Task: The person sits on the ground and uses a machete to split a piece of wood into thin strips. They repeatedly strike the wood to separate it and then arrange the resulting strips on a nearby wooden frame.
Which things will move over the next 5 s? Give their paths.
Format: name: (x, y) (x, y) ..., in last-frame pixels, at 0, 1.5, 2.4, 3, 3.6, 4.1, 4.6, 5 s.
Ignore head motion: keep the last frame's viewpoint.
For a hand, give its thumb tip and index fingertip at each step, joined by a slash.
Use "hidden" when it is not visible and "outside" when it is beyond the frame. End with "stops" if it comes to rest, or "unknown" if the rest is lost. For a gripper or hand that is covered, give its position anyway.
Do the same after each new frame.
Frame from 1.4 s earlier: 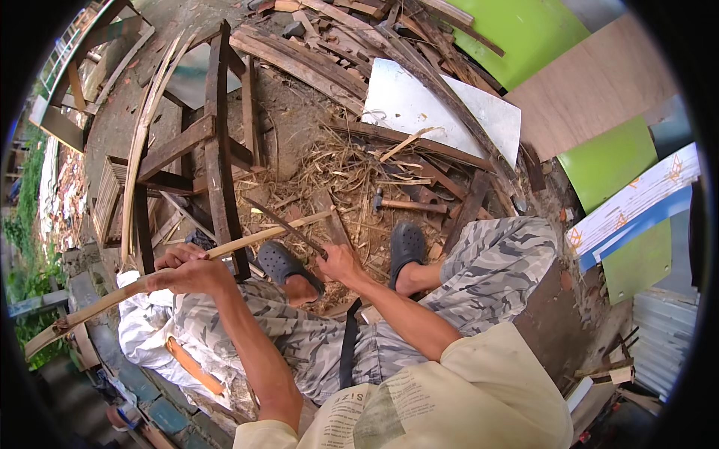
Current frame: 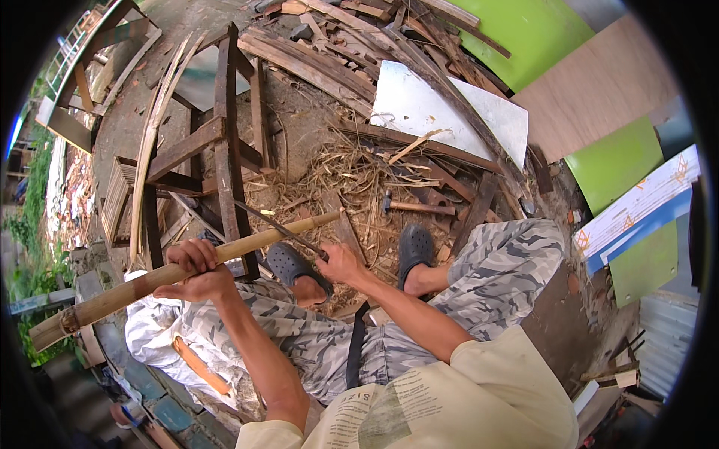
dark-bladed machete: (286, 232) (321, 233) (284, 233) (338, 235) (369, 241) (338, 232) (351, 226) (322, 225)
right hand: (318, 259)/(323, 255) (337, 255)/(343, 254) (318, 257)/(321, 250) (350, 253)/(355, 254) (372, 255)/(378, 258) (353, 251)/(360, 250) (352, 250)/(357, 249) (346, 251)/(350, 248)

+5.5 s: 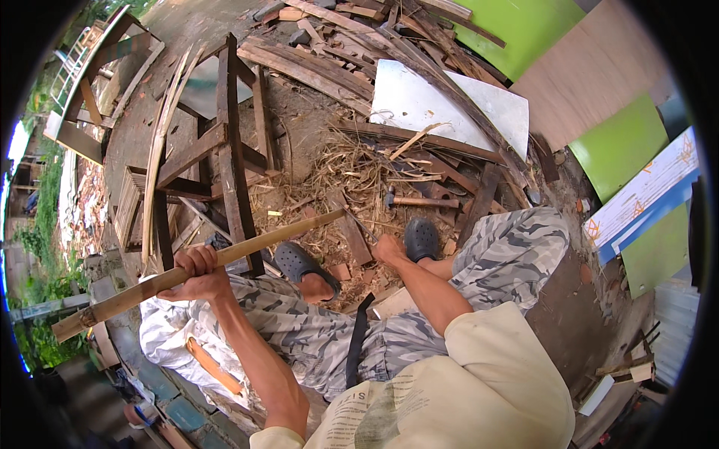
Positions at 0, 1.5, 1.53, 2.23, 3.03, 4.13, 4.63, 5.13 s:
long flat bamboo strip: hidden (233, 250) (231, 251) (229, 248) (230, 244) (194, 255) (159, 280) (166, 296)
dark-bladed machete: (374, 222) (343, 231) (337, 230) (331, 229) (348, 230) (360, 208) (338, 206) (223, 292)
right hand: (377, 250)/(380, 249) (355, 254)/(361, 254) (355, 253)/(362, 253) (360, 249)/(367, 249) (356, 250)/(362, 249) (363, 227)/(382, 236) (352, 241)/(372, 240) (284, 333)/(292, 316)

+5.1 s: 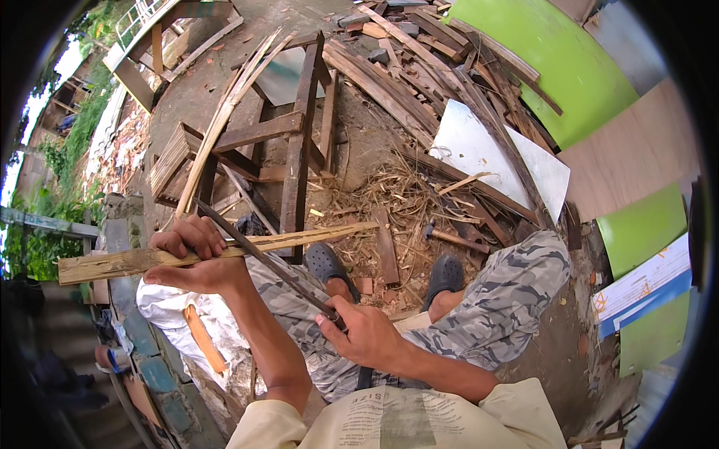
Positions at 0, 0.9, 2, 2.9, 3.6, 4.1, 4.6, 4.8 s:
long flat bamboo strip: (230, 247) (237, 256) (242, 257) (247, 269) (237, 262) (238, 251) (238, 261) (238, 261)
dark-bladed machete: (273, 265) (322, 251) (283, 249) (331, 248) (303, 257) (371, 252) (374, 251) (298, 242)
left hand: (140, 284)/(182, 250) (142, 298)/(183, 259) (150, 310)/(191, 267) (152, 331)/(190, 282) (138, 312)/(178, 270) (133, 297)/(175, 256) (137, 313)/(176, 273) (135, 317)/(176, 279)
right hand: (323, 318)/(332, 305) (353, 298)/(364, 292) (329, 300)/(342, 297) (351, 293)/(359, 288) (352, 295)/(360, 286) (371, 281)/(377, 280) (379, 281)/(388, 281) (343, 301)/(354, 294)

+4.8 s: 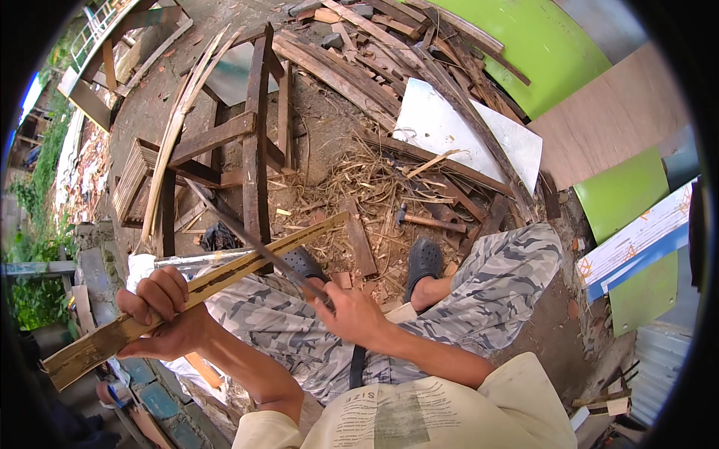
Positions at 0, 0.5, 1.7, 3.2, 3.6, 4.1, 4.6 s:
long flat bamboo strip: (202, 287) (203, 292) (194, 281) (190, 217) (229, 148) (284, 104) (250, 126)
dark-bladed machete: (264, 250) (260, 268) (304, 247) (359, 232) (363, 212) (374, 123) (391, 100)
left hand: (117, 364)/(146, 317) (119, 369)/(149, 320) (107, 344)/(137, 298) (114, 253)/(149, 184) (253, 159)/(262, 139) (314, 135)/(318, 146) (274, 131)/(274, 126)
right hand: (320, 304)/(330, 294) (314, 307)/(322, 295) (336, 282)/(346, 277) (368, 261)/(374, 268) (367, 231)/(375, 243) (391, 184)/(402, 192) (389, 159)/(396, 173)

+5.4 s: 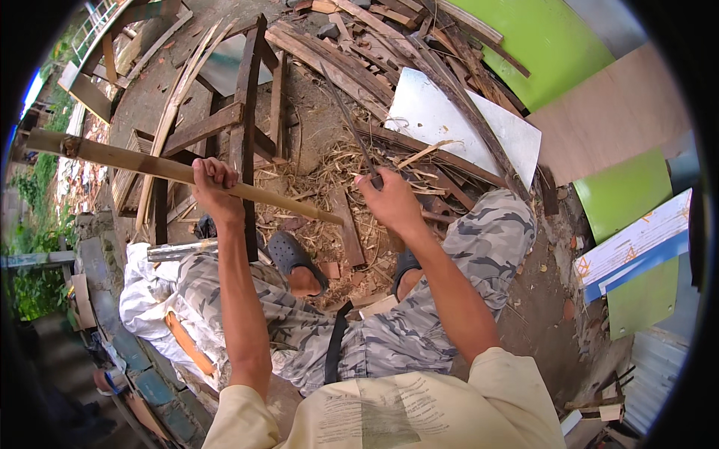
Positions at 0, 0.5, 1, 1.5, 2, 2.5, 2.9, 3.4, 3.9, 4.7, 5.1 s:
long flat bamboo strip: (197, 176) (192, 194) (183, 209) (223, 145) (268, 169) (245, 207) (253, 189) (262, 172) (249, 170) (265, 147) (263, 130)
dark-bladed machete: (354, 130) (320, 227) (330, 215) (342, 135) (246, 84) (251, 73) (245, 77) (239, 89) (258, 179) (266, 172) (259, 156)
left hand: (194, 159)/(209, 173) (177, 175)/(198, 193) (173, 185)/(200, 201) (237, 116)/(240, 111) (296, 138)/(296, 124) (206, 226)/(216, 177) (183, 247)/(233, 239) (257, 219)/(251, 204) (234, 224)/(241, 207) (248, 200)/(256, 189) (239, 176)/(262, 176)
right hand: (356, 179)/(369, 191) (329, 260)/(339, 263) (336, 245)/(346, 249) (348, 190)/(363, 201) (260, 219)/(268, 166) (263, 202)/(274, 176) (260, 198)/(269, 176) (264, 188)/(268, 166) (296, 237)/(314, 230) (307, 223)/(325, 223) (302, 204)/(321, 207)

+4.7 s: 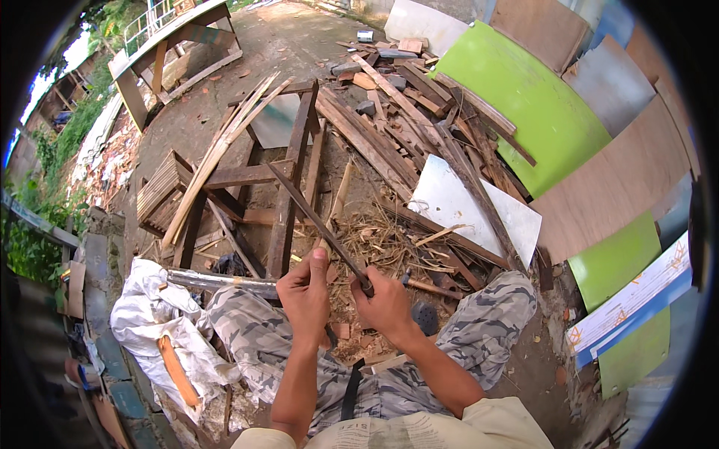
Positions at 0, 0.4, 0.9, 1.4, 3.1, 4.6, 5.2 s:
long flat bamboo strip: (336, 210) (338, 196) (339, 185) (340, 192) (342, 215) (333, 209) (332, 208)
dark-bladed machete: (322, 230) (320, 215) (315, 205) (329, 216) (301, 240) (290, 249) (309, 230)
left hand: (317, 250)/(318, 243) (315, 229)/(327, 233) (310, 212)/(324, 214) (311, 225)/(323, 227) (320, 267)/(318, 255) (297, 265)/(305, 256) (294, 259)/(305, 253)
right hand: (351, 280)/(365, 283) (351, 263)/(364, 268) (351, 255)/(361, 257) (359, 255)/(368, 260) (355, 265)/(364, 261) (341, 273)/(353, 271) (350, 270)/(358, 267)

